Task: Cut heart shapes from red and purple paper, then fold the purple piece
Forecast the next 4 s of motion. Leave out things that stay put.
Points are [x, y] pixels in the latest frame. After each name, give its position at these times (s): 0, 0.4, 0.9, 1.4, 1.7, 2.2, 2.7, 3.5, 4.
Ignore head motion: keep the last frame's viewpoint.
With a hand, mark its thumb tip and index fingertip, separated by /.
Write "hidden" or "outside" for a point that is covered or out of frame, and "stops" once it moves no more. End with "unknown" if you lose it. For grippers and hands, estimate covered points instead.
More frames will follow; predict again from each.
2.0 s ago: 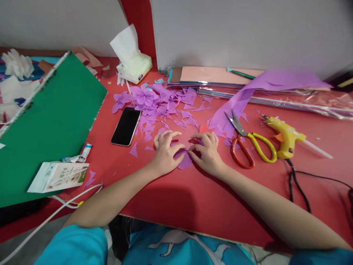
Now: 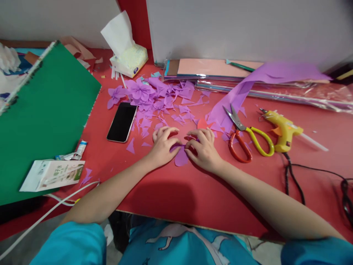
purple paper heart: [181, 156] [181, 156] [181, 156] [181, 156] [181, 157] [181, 156] [182, 156] [182, 148] [181, 150]
left hand: [180, 146]/[181, 145] [179, 144]/[180, 145] [181, 146]/[181, 146] [180, 145]/[181, 146] [181, 146]/[181, 147] [180, 145]/[179, 147] [180, 146]/[180, 147] [175, 136]/[171, 142] [171, 137]/[166, 147]
right hand: [186, 147]/[186, 148] [187, 145]/[184, 145] [186, 144]/[184, 145] [186, 144]/[185, 145] [186, 144]/[185, 145] [185, 147]/[185, 148] [185, 145]/[185, 144] [191, 141]/[189, 143] [189, 142]/[189, 144]

